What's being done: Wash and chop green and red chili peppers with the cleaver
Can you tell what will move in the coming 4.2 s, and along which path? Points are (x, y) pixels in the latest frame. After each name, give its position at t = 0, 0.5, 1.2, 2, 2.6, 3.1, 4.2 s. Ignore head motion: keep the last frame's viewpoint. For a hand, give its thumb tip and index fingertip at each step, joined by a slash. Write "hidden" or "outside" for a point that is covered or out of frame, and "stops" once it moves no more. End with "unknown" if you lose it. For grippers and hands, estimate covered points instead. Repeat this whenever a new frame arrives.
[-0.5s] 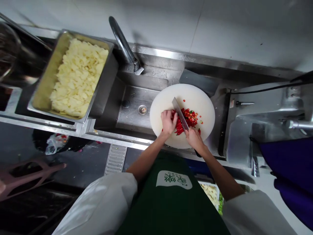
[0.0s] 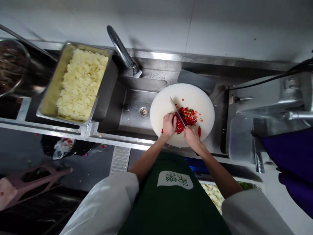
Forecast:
steel cleaver with black handle: (180, 116) (184, 122) (179, 117) (178, 115) (181, 122) (179, 116) (179, 116)
bunch of red chili peppers: (181, 121) (180, 121) (180, 121) (178, 121) (181, 121) (182, 119) (175, 121)
left hand: (175, 117)/(177, 115) (177, 120)/(178, 117) (175, 118)/(177, 116) (171, 114)/(174, 112) (175, 118)/(177, 117) (174, 118)/(176, 117) (180, 135)/(182, 134)
right hand: (185, 130)/(186, 130) (190, 139)/(191, 139) (184, 132)/(185, 132) (183, 128)/(184, 128) (187, 137)/(187, 137) (183, 130)/(184, 130) (184, 128)/(185, 129)

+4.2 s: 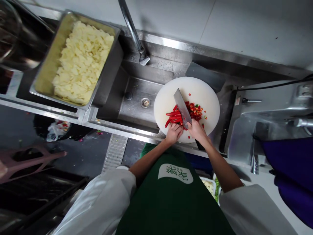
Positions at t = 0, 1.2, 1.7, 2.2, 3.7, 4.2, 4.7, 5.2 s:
steel cleaver with black handle: (184, 111) (190, 114) (186, 113) (183, 115) (183, 115) (180, 112) stops
bunch of red chili peppers: (179, 116) (179, 116) (179, 116) (186, 115) (183, 114) (185, 114) stops
left hand: (183, 130)/(184, 129) (110, 135)/(114, 139) (128, 112)/(129, 112) (177, 113)/(178, 113) (172, 109)/(174, 110) (171, 111)/(173, 112) (173, 115)/(175, 115) (172, 115)/(174, 114)
right hand: (188, 124)/(188, 125) (191, 124)/(192, 129) (188, 126)/(190, 126) (186, 130)/(187, 130) (186, 130)/(188, 131) (182, 125)/(183, 124) stops

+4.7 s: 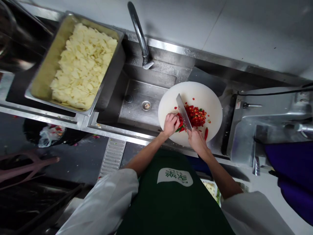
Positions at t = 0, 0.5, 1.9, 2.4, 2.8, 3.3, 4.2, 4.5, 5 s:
steel cleaver with black handle: (185, 116) (183, 115) (175, 114) (175, 115) (172, 116) (173, 117) (173, 116) (172, 116) (169, 116)
left hand: (178, 119)/(179, 119) (177, 120)/(179, 119) (176, 124)/(178, 124) (173, 125)/(175, 124) (173, 127)/(175, 126) (175, 131)/(177, 130) (174, 128)/(176, 128) (174, 128)/(176, 128) (171, 130)/(173, 129)
right hand: (189, 131)/(190, 132) (187, 130)/(188, 131) (181, 130)/(182, 130) (181, 130)/(182, 131) (179, 130)/(180, 130) (179, 131)/(180, 132) (179, 130)/(180, 130) (178, 131)/(179, 131) (176, 131)/(178, 131)

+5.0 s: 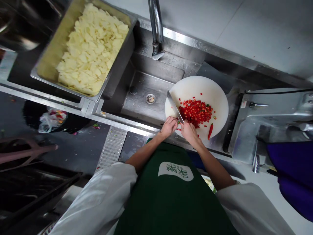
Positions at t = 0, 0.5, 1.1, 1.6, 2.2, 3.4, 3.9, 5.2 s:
steel cleaver with black handle: (177, 110) (175, 109) (175, 110) (184, 105) (221, 90) (181, 113) (179, 111) (181, 106)
single red chili pepper: (211, 131) (211, 131) (211, 131) (211, 131) (210, 133) (175, 124) (175, 124) (179, 121)
left hand: (176, 123)/(178, 123) (177, 124)/(179, 122) (176, 124)/(179, 123) (180, 126)/(181, 123) (207, 142)/(209, 143) (172, 126)/(172, 127) (173, 126)/(174, 127) (176, 124)/(177, 123)
right hand: (183, 124)/(183, 125) (181, 124)/(182, 125) (182, 124)/(183, 124) (189, 119)/(190, 120) (222, 108)/(222, 109) (186, 128)/(187, 128) (185, 126)/(185, 127) (185, 121)/(187, 121)

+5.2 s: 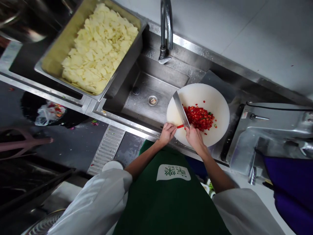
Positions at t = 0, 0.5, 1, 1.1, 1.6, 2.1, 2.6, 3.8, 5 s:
steel cleaver with black handle: (183, 112) (181, 114) (179, 113) (179, 113) (177, 114) (181, 115) (176, 114) (221, 140) (215, 165)
bunch of red chili peppers: (199, 118) (199, 118) (199, 118) (199, 118) (199, 118) (199, 118) (199, 118) (197, 123) (197, 127)
left hand: (176, 129)/(178, 129) (176, 129)/(178, 129) (175, 130)/(176, 129) (175, 130)/(176, 129) (175, 129)/(176, 129) (177, 129)/(177, 128) (174, 129)/(175, 128) (189, 130)/(194, 113) (200, 118)/(203, 113)
right hand: (186, 127)/(188, 127) (185, 128)/(186, 128) (183, 128)/(184, 128) (184, 129)/(185, 128) (182, 130)/(183, 130) (185, 129)/(186, 130) (180, 129)/(181, 130) (224, 153)/(225, 149) (210, 178)/(207, 180)

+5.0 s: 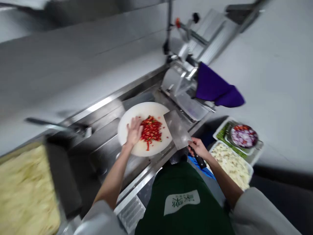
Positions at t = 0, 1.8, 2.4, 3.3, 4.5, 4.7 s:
steel cleaver with black handle: (179, 133) (268, 212) (238, 145) (264, 156) (237, 150) (206, 148)
two-handled metal bowl of chopped onion: (244, 136) (245, 145) (228, 140) (226, 133) (249, 142) (249, 142)
small white basket of chopped green chilies: hidden (239, 140) (239, 140) (262, 149) (228, 150) (198, 152)
left hand: (143, 126)/(143, 121) (216, 144)/(215, 142) (210, 143)/(206, 141) (209, 137)/(207, 135) (217, 173)/(205, 156) (192, 182)/(179, 166)
right hand: (186, 142)/(189, 144) (258, 213)/(259, 220) (241, 153)/(240, 153) (257, 158)/(259, 162) (232, 165)/(233, 166) (209, 165)/(207, 161)

